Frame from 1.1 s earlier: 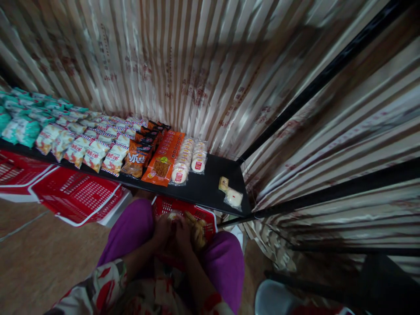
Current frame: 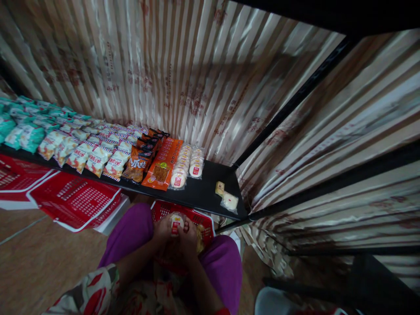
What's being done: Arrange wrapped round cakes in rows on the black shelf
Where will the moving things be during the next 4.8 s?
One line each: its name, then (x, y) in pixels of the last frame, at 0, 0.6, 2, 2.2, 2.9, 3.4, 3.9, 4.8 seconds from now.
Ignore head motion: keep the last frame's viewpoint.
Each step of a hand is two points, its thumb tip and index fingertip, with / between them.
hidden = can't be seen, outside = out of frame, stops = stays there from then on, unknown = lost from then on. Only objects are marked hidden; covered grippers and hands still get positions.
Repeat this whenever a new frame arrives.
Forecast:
wrapped round cake with red label: (177, 224) (180, 219) (196, 193) (196, 192) (197, 181) (197, 175) stops
left hand: (173, 219)/(175, 215) (173, 213)/(176, 209) (186, 195)/(190, 191) (187, 195)/(190, 189) (193, 192)/(194, 183) (193, 188)/(195, 178) stops
right hand: (181, 226)/(183, 218) (184, 221)/(182, 219) (201, 194)/(201, 192) (202, 193)/(202, 191) (203, 182)/(203, 181) (202, 176)/(203, 175) stops

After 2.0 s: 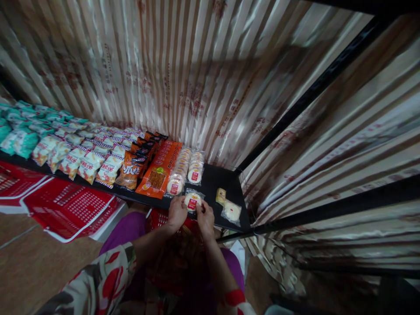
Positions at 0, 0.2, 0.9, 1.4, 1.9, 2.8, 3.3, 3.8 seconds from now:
wrapped round cake with red label: (193, 202) (193, 201) (195, 188) (195, 181) stops
left hand: (182, 205)/(187, 199) (183, 204)/(187, 198) (190, 200)/(192, 190) (191, 196)/(193, 184) (191, 194)/(193, 184) (194, 197)/(195, 184) (195, 198)/(197, 188) (196, 207)/(198, 199)
right hand: (198, 204)/(199, 201) (199, 202)/(200, 200) (201, 189)/(201, 188) (201, 183)/(202, 181) (201, 182)/(203, 179) (200, 181)/(201, 178) (200, 184)/(202, 181) (201, 196)/(198, 192)

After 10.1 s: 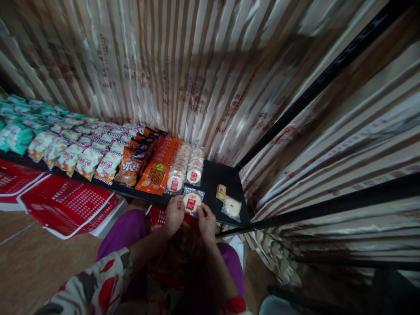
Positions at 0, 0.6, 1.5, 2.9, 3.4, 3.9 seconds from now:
wrapped round cake with red label: (192, 202) (193, 193) (194, 185) (194, 179) stops
left hand: (180, 203)/(184, 198) (183, 199)/(186, 191) (189, 207)/(193, 192) (191, 202)/(193, 189) (191, 201)/(193, 189) (176, 203)/(181, 194)
right hand: (199, 206)/(197, 203) (200, 197)/(199, 195) (201, 189)/(200, 187) (201, 184)/(200, 182) (201, 184)/(200, 183) (195, 193)/(192, 188)

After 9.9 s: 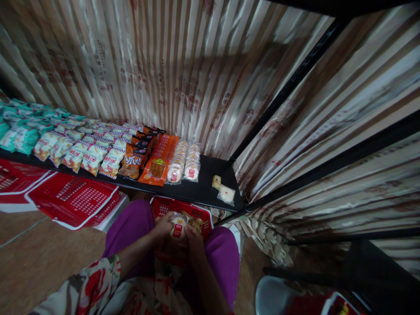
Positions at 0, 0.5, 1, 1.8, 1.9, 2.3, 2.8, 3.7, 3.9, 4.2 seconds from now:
wrapped round cake with red label: (178, 228) (181, 222) (186, 208) (189, 189) (190, 187) (192, 183) (192, 179) stops
right hand: (186, 226)/(183, 225) (188, 222)/(187, 220) (193, 209)/(192, 206) (195, 190)/(196, 187) (195, 188)/(196, 185) (197, 183)/(197, 182) (198, 180)/(198, 178) (197, 177)/(198, 175) stops

